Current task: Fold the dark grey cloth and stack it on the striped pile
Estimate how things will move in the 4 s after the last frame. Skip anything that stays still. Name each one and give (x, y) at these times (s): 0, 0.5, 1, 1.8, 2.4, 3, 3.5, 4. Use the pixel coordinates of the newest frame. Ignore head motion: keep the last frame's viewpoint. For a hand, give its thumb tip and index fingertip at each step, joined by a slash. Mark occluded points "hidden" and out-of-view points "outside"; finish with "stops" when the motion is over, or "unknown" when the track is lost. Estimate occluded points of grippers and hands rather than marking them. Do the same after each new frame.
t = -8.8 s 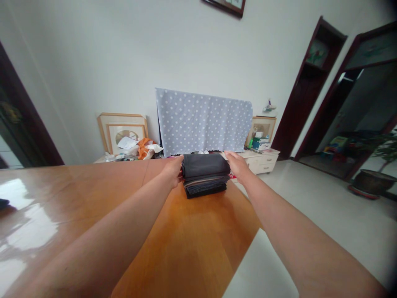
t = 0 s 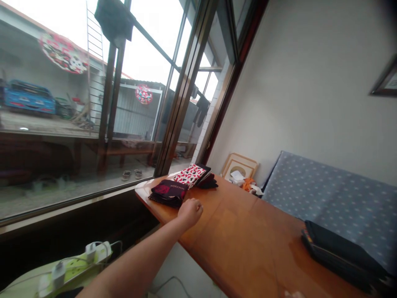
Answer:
maroon garment with red print: (169, 192) (171, 191) (198, 212) outside outside hidden hidden outside
left hand: (202, 208)/(201, 211) (178, 203)/(177, 197) (196, 206)/(196, 208) (230, 224)/(235, 232) (221, 242)/(216, 227) outside outside (234, 224)/(225, 230)

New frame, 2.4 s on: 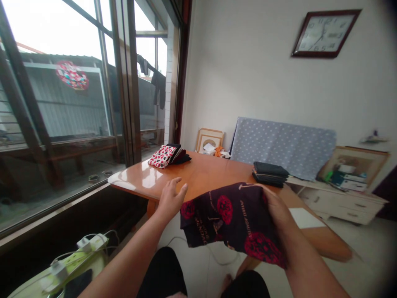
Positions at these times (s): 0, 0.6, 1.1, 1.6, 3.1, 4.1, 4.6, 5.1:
maroon garment with red print: (234, 220) (220, 239) (253, 272) (218, 226) (225, 278) (218, 248) (193, 268) (212, 247)
left hand: (187, 185)/(184, 180) (202, 200)/(202, 203) (227, 211)/(222, 217) (186, 166)/(183, 173) (190, 185)/(188, 188) (202, 180)/(201, 182) (225, 183)/(219, 191) (174, 183)/(179, 175)
right hand: (255, 188)/(246, 187) (257, 194)/(258, 201) (252, 193)/(251, 198) (270, 192)/(268, 196) (255, 180)/(248, 182) (256, 182)/(257, 188) (220, 195)/(221, 194) (245, 177)/(245, 175)

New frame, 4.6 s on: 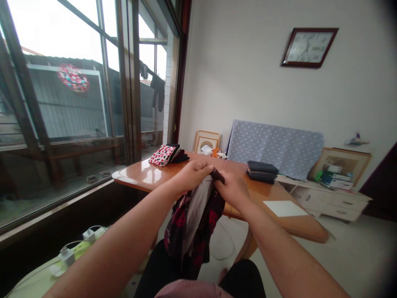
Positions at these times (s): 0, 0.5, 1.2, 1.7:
maroon garment with red print: (194, 223) (209, 217) (202, 210) (213, 211)
left hand: (218, 168)/(214, 176) (176, 174)/(179, 167) (180, 152)/(183, 152) (179, 167)/(180, 162)
right hand: (215, 181)/(215, 181) (235, 166)/(235, 165) (244, 163)/(243, 163) (254, 153)/(251, 156)

